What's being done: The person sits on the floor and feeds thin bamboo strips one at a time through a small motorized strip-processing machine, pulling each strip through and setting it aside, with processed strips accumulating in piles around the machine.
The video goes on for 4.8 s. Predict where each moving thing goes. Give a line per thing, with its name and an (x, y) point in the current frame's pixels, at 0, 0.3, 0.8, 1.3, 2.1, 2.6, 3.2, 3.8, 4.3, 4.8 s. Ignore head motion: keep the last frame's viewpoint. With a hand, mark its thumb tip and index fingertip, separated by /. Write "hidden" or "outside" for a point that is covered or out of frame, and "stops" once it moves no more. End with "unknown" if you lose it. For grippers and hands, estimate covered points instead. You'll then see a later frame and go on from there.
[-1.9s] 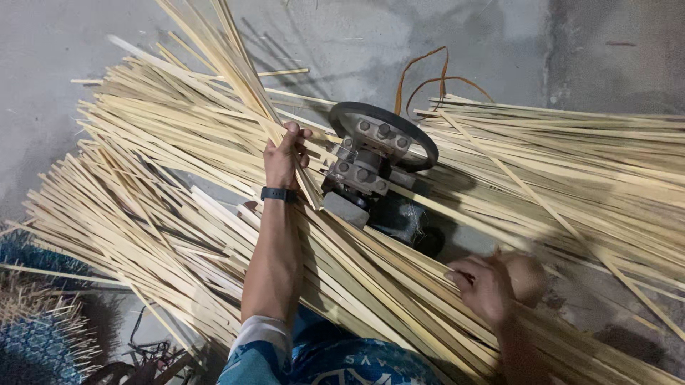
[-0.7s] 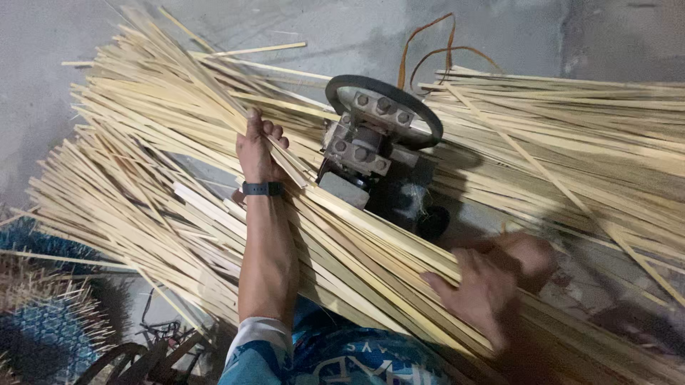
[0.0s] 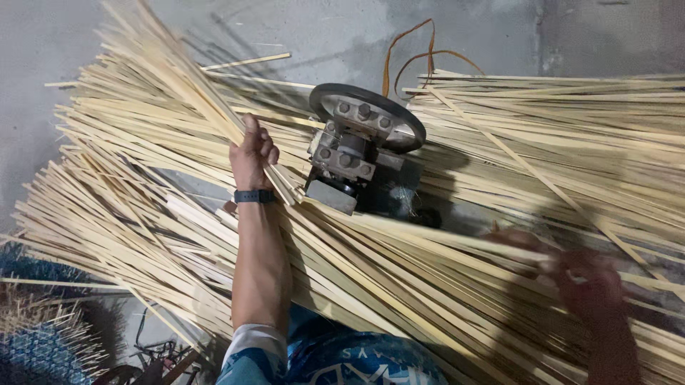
thick bundle of thin bamboo strips: (209, 102) (232, 98) (227, 88) (228, 89) (217, 105) (235, 99) (203, 106) (227, 84) (225, 84) (182, 94)
thin bamboo strip: (530, 257) (492, 220) (310, 149) (142, 75) hidden hidden hidden hidden hidden hidden
thin bamboo strip: hidden hidden hidden (537, 245) (398, 180) hidden hidden hidden hidden hidden
thin bamboo strip: hidden hidden hidden hidden hidden (506, 268) (535, 234) (442, 198) (177, 84) (151, 107)
thin bamboo strip: hidden hidden hidden hidden hidden hidden hidden hidden (546, 244) (469, 205)
left hand: (249, 119)/(253, 120) (272, 121)/(267, 121) (275, 120)/(271, 115) (268, 117)/(271, 116) (263, 113)/(271, 117) (277, 111)/(276, 109) (244, 111)/(256, 119) (279, 118)/(272, 112) (273, 116)/(270, 111) (213, 117)/(230, 107)
right hand: (547, 265)/(546, 258) (532, 243)/(529, 226) (447, 242)/(444, 242) (562, 252)/(573, 266) (456, 250)/(456, 243) (526, 238)/(526, 236) (576, 251)/(574, 253) (470, 260)/(471, 246) (521, 238)/(530, 224) (459, 228)/(467, 206)

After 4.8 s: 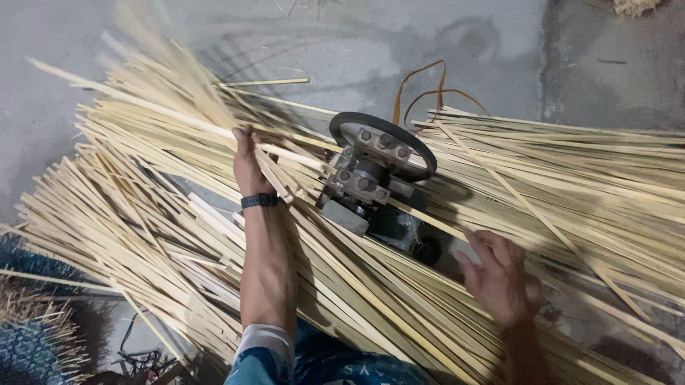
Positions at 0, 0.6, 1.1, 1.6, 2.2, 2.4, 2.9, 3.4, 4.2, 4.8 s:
thick bundle of thin bamboo strips: (209, 107) (222, 122) (207, 95) (116, 261) (143, 256) hidden hidden hidden hidden hidden
thin bamboo strip: (471, 237) (255, 116) hidden hidden hidden hidden hidden hidden hidden hidden
thin bamboo strip: hidden hidden hidden hidden hidden (519, 263) (513, 249) hidden hidden hidden
thin bamboo strip: hidden hidden hidden hidden hidden hidden hidden hidden (488, 240) (303, 144)
left hand: (233, 131)/(250, 123) (270, 127)/(264, 126) (238, 106)/(246, 111) (164, 260)/(171, 269) (188, 221)/(144, 234) (200, 169)/(158, 160) (317, 127)/(297, 127) (307, 134)/(310, 128) (283, 126)/(288, 129) (287, 130)/(298, 127)
right hand: (460, 259)/(469, 238) (462, 290)/(467, 277) (471, 260)/(479, 248) (448, 251)/(448, 240) (476, 247)/(474, 233) (532, 263)/(531, 249) (487, 281)/(505, 256) (466, 283)/(466, 281) (466, 257)/(469, 241) (437, 281)/(439, 277)

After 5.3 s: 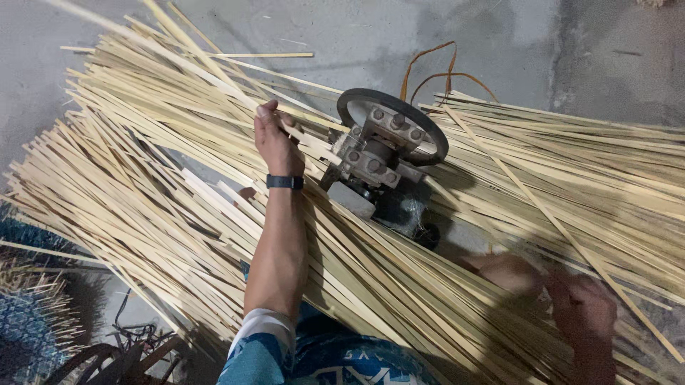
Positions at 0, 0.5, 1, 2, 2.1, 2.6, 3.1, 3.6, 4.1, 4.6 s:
fanned bunch of thin bamboo strips: (230, 86) (266, 86) (269, 86) (254, 82) (258, 81) (248, 80) (248, 84) (262, 85) (242, 87) (254, 87)
thin bamboo strip: (567, 294) (465, 222) (282, 115) hidden hidden hidden hidden hidden hidden hidden
thin bamboo strip: hidden hidden (511, 282) (316, 131) (267, 101) (175, 66) hidden hidden hidden hidden
thin bamboo strip: hidden hidden hidden hidden hidden (546, 278) (427, 197) (258, 94) hidden hidden
left hand: (261, 107)/(278, 103) (298, 103)/(302, 112) (295, 106)/(303, 113) (290, 104)/(295, 116) (291, 104)/(297, 114) (273, 104)/(286, 106) (293, 106)/(288, 107) (296, 105)/(297, 107) (274, 105)/(284, 102) (285, 105)/(290, 116)
right hand: (552, 284)/(548, 274) (415, 269)/(422, 262) (512, 288)/(502, 272) (437, 269)/(439, 268) (448, 269)/(447, 267) (543, 273)/(542, 271) (432, 264)/(433, 253) (456, 285)/(460, 280) (471, 282)/(473, 273) (550, 281)/(554, 272)

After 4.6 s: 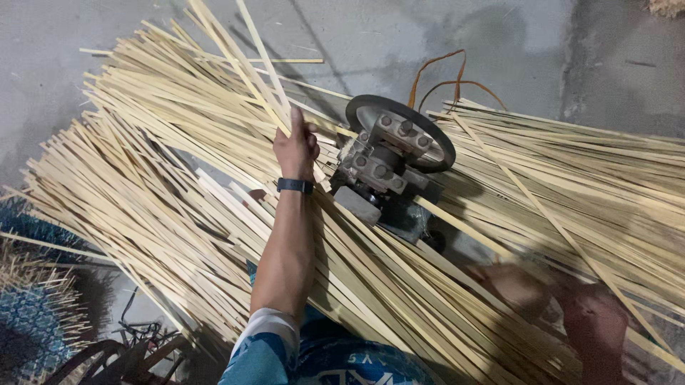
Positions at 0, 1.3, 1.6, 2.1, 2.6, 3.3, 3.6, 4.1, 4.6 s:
fanned bunch of thin bamboo strips: (265, 91) (268, 83) (261, 83) (259, 87) (283, 88) (252, 84) (237, 91) (240, 89) (259, 79)
thin bamboo strip: (551, 283) (230, 78) hidden hidden hidden hidden hidden hidden hidden
thin bamboo strip: hidden (546, 291) (555, 286) (479, 233) (308, 130) (196, 64) hidden hidden hidden
thin bamboo strip: hidden hidden hidden hidden hidden (536, 298) (534, 311) (519, 262) (325, 135)
left hand: (295, 109)/(300, 120) (300, 111)/(302, 123) (293, 110)/(301, 117) (297, 109)/(303, 117) (312, 109)/(316, 117) (288, 108)/(295, 114) (275, 107)/(281, 110) (294, 110)/(291, 117) (304, 110)/(303, 122)
right hand: (558, 292)/(562, 284) (523, 288)/(526, 265) (524, 278)/(522, 259) (454, 245)/(454, 225) (475, 279)/(479, 274) (584, 333)/(579, 327) (554, 327)/(557, 321) (510, 269)/(514, 254) (519, 312)/(520, 296)

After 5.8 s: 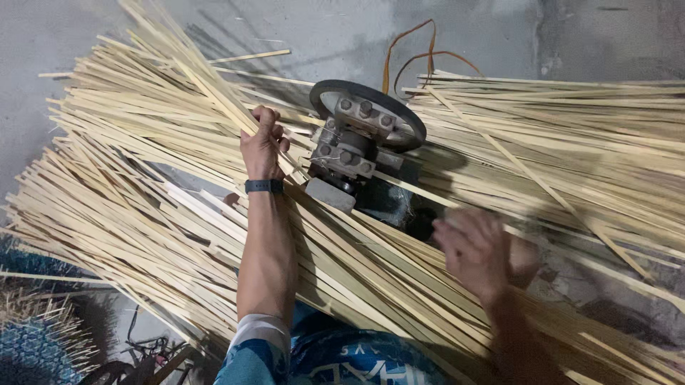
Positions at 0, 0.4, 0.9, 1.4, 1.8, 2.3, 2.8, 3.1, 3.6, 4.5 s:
fanned bunch of thin bamboo strips: (219, 94) (232, 89) (228, 91) (196, 104) (211, 84) (226, 87) (229, 89) (208, 89) (210, 90) (199, 99)
thin bamboo strip: (492, 222) (248, 114) (158, 74) hidden hidden hidden hidden hidden hidden hidden
thin bamboo strip: hidden hidden (497, 279) (540, 245) (521, 238) (375, 173) (191, 81) (149, 78) hidden hidden
thin bamboo strip: hidden hidden hidden hidden hidden hidden (553, 251) (514, 232) (302, 134) hidden
left hand: (267, 108)/(264, 110) (278, 110)/(274, 111) (271, 108)/(271, 111) (231, 112)/(247, 107) (262, 108)/(260, 110) (265, 106)/(267, 111) (267, 106)/(272, 116) (238, 108)/(259, 110) (258, 105)/(264, 114) (234, 111)/(254, 117)
right hand: (437, 238)/(437, 228) (438, 257)/(442, 254) (467, 269)/(469, 268) (574, 261)/(574, 265) (535, 250)/(538, 239) (443, 251)/(444, 251) (567, 256)/(570, 264) (493, 220)/(491, 234) (451, 254)/(453, 253) (473, 238)/(480, 227)

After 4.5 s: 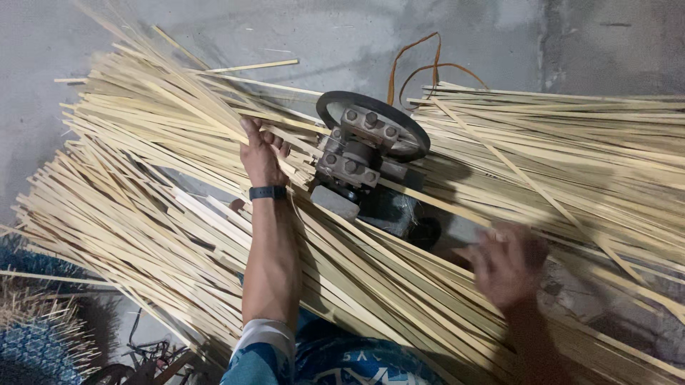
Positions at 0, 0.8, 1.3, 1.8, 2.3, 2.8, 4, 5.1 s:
fanned bunch of thin bamboo strips: (209, 107) (236, 93) (193, 110) (210, 108) (218, 98) (211, 107) (213, 111) (224, 93)
thin bamboo strip: (508, 233) (174, 80) hidden hidden hidden hidden hidden hidden
thin bamboo strip: hidden (534, 270) (516, 238) (277, 130) (158, 97) hidden hidden hidden
thin bamboo strip: hidden hidden hidden (503, 276) (543, 252) (381, 177) hidden hidden
thin bamboo strip: hidden hidden hidden hidden hidden (493, 291) (528, 243) (152, 75)
left hand: (241, 119)/(260, 125) (275, 116)/(281, 122) (229, 121)/(251, 119) (268, 118)/(262, 118) (263, 116)/(265, 117) (272, 117)/(269, 119) (256, 117)/(261, 122) (270, 115)/(271, 119)
right hand: (475, 248)/(483, 238) (584, 298)/(583, 290) (499, 249)/(504, 245) (481, 274)/(482, 274) (577, 281)/(579, 272) (444, 268)/(447, 269) (501, 244)/(516, 236) (570, 271)/(575, 264)

